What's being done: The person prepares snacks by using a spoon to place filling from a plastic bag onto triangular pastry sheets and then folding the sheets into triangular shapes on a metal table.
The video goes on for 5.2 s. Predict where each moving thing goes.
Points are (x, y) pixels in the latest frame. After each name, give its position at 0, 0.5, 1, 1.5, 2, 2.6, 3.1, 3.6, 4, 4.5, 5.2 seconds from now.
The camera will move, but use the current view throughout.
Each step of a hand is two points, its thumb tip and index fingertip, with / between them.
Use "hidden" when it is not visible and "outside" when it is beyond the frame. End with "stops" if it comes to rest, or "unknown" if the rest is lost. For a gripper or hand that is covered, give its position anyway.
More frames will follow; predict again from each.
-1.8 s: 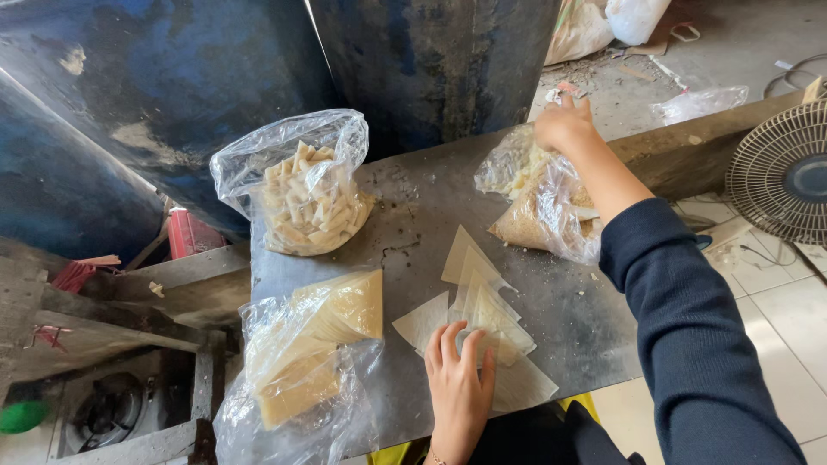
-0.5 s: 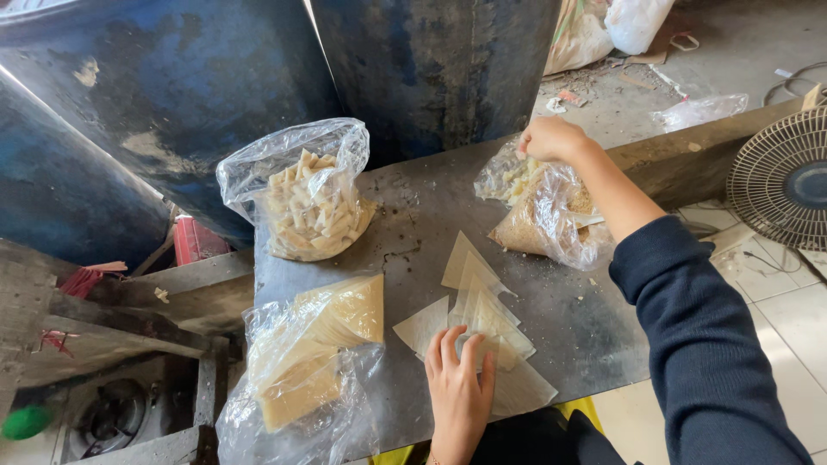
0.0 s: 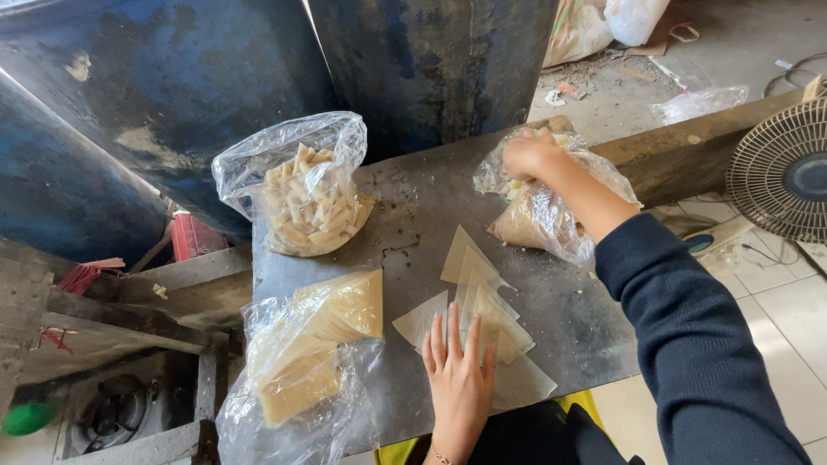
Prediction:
right hand: (524, 171)/(516, 171) (523, 143)/(518, 141) (542, 137)/(539, 131) (542, 137)/(538, 140) (498, 287)/(486, 301) (509, 287)/(474, 265) (510, 274)/(475, 250) (502, 265)/(462, 247) (497, 266)/(464, 246) (510, 280)/(480, 268) (498, 255)/(469, 233)

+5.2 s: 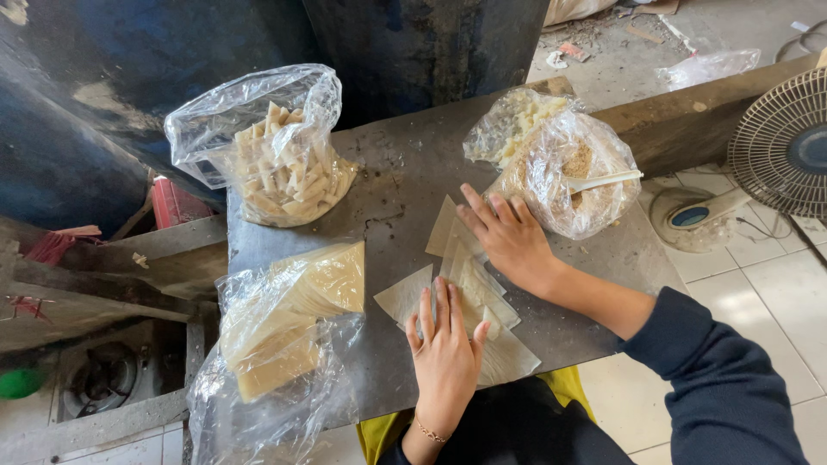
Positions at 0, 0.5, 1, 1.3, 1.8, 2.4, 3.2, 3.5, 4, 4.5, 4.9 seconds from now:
left hand: (485, 321)/(448, 288) (484, 321)/(448, 287) (485, 320)/(448, 286) (485, 320)/(448, 286) (484, 321)/(447, 285) (484, 322)/(447, 286) (483, 320)/(446, 285) (483, 321)/(448, 286) (484, 320)/(447, 285) (480, 319)/(452, 288) (486, 335)/(487, 318)
right hand: (489, 233)/(461, 210) (483, 229)/(453, 213) (480, 197)/(471, 176) (512, 138)/(506, 134) (509, 149)/(507, 142) (472, 186)/(471, 197) (480, 214)/(454, 188) (490, 239)/(454, 215) (495, 224)/(463, 193) (499, 187)/(475, 168) (623, 186)/(620, 171)

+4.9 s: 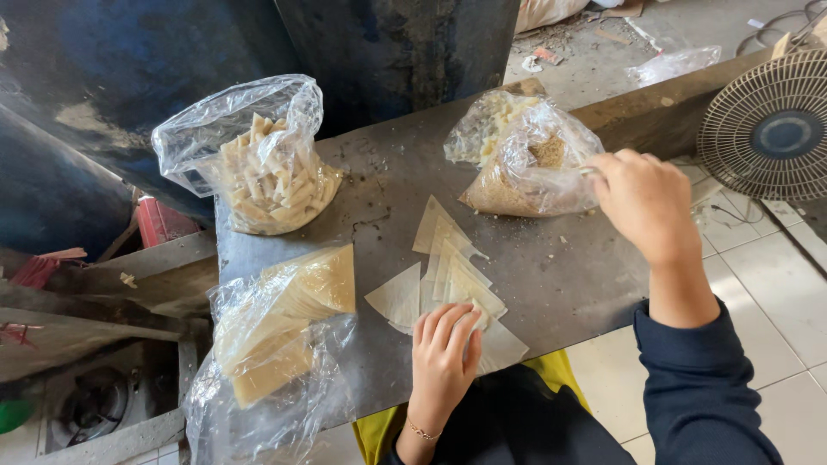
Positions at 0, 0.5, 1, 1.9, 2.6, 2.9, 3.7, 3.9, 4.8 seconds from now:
white plastic spoon: (576, 172) (576, 174) (561, 173) (617, 192) (517, 340) (517, 337) (565, 168) stops
left hand: (476, 329)/(476, 312) (461, 385)/(459, 364) (471, 376)/(464, 361) (469, 368)/(462, 365) (470, 364)/(465, 357) (477, 364)/(470, 344) (481, 368)/(486, 348) (483, 368)/(489, 349) (485, 354)/(484, 351)
right hand: (596, 176)/(593, 163) (580, 174)/(587, 161) (581, 165)/(568, 164) (660, 192)/(646, 193) (551, 353)/(540, 344) (556, 346)/(547, 340) (576, 164)/(566, 159) (591, 233)/(582, 231) (509, 373)/(514, 361)

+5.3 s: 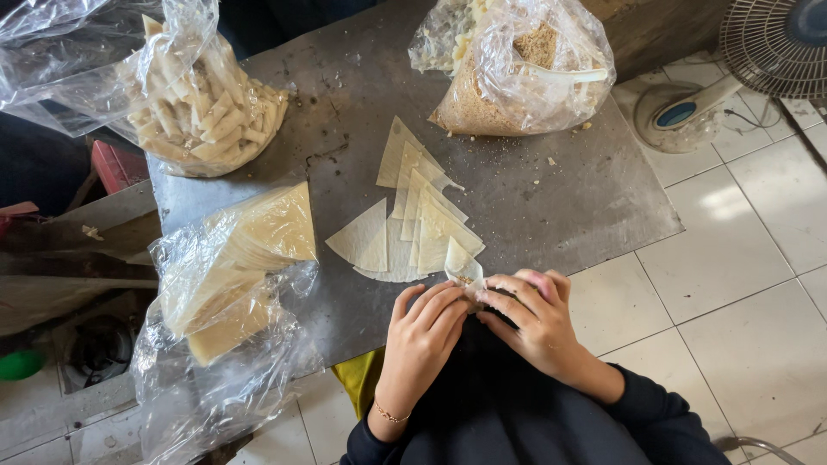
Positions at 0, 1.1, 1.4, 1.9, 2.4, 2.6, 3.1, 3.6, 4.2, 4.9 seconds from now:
left hand: (462, 315)/(464, 302) (455, 301)/(457, 287) (460, 309)/(461, 289) (461, 307)/(459, 295) (460, 304)/(458, 285) (457, 304)/(455, 287) (459, 307)/(457, 288) (456, 300)/(453, 284) (457, 299)/(455, 283) (451, 296)/(453, 273)
right hand: (483, 313)/(483, 293) (471, 285)/(481, 271) (481, 291)/(472, 280) (471, 295)/(471, 287) (472, 300)/(466, 285) (470, 294)/(466, 280) (475, 298)/(468, 284) (474, 295)/(460, 280) (469, 294)/(465, 277) (467, 287)/(466, 273)

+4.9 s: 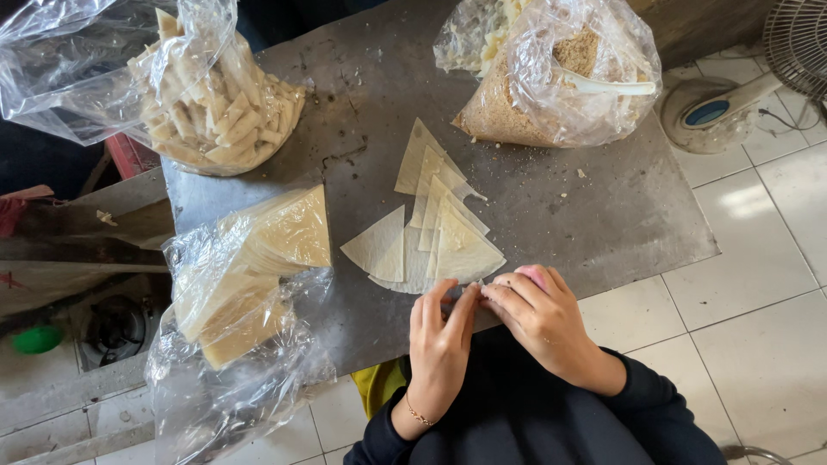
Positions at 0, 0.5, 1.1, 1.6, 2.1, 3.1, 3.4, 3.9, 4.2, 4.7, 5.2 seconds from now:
white plastic spoon: (605, 87) (605, 87) (605, 87) (605, 87) (605, 87) (583, 89) (583, 88) (664, 63) (596, 193) (499, 252) (503, 248)
triangular pastry sheet: (476, 292) (483, 286) (381, 368) hidden hidden hidden hidden hidden hidden hidden hidden
left hand: (469, 307)/(472, 284) (469, 305)/(480, 272) (378, 372)/(363, 367) (149, 344)/(121, 356) unknown
right hand: (486, 300)/(487, 285) (533, 263)/(539, 246) (566, 255)/(572, 238) (553, 261)/(556, 245) (567, 269)/(569, 252) (617, 79)/(601, 74) (625, 69)/(605, 72) (725, 62)/(705, 59) (657, 187)/(635, 181) (539, 258)/(524, 247) (547, 251)/(534, 243)

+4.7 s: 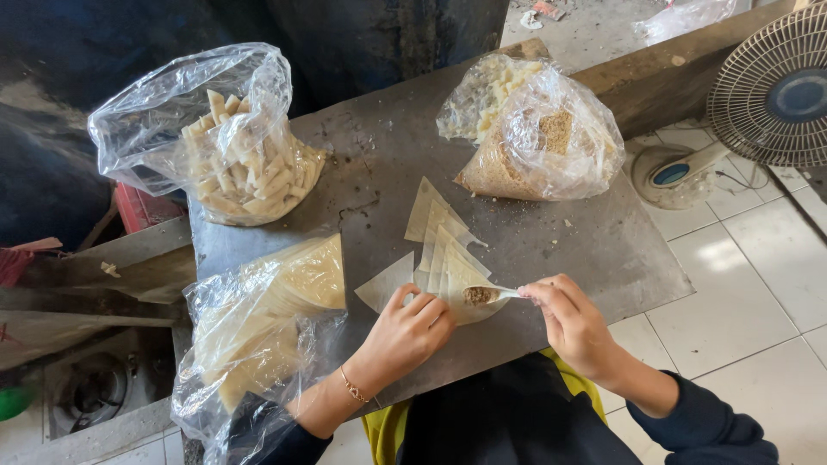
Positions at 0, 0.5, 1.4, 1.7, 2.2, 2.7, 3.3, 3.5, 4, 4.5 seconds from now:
white plastic spoon: (505, 293) (508, 289) (581, 144) stops
left hand: (442, 328)/(445, 322) (453, 322)/(451, 315) (455, 327)/(471, 310) (456, 327)/(470, 309) (459, 323)/(465, 312) (459, 327)/(463, 319) (456, 311)/(458, 301) (455, 321)/(460, 307) (449, 323)/(461, 302) (453, 315)/(458, 297)
right hand: (541, 299)/(527, 288) (547, 292)/(536, 285) (606, 184)/(605, 159) (514, 312)/(512, 289) (506, 317)/(506, 295) (484, 334)/(478, 310) (476, 307)/(480, 295) (478, 308)/(479, 297) (477, 304)/(474, 293) (474, 305)/(473, 291)

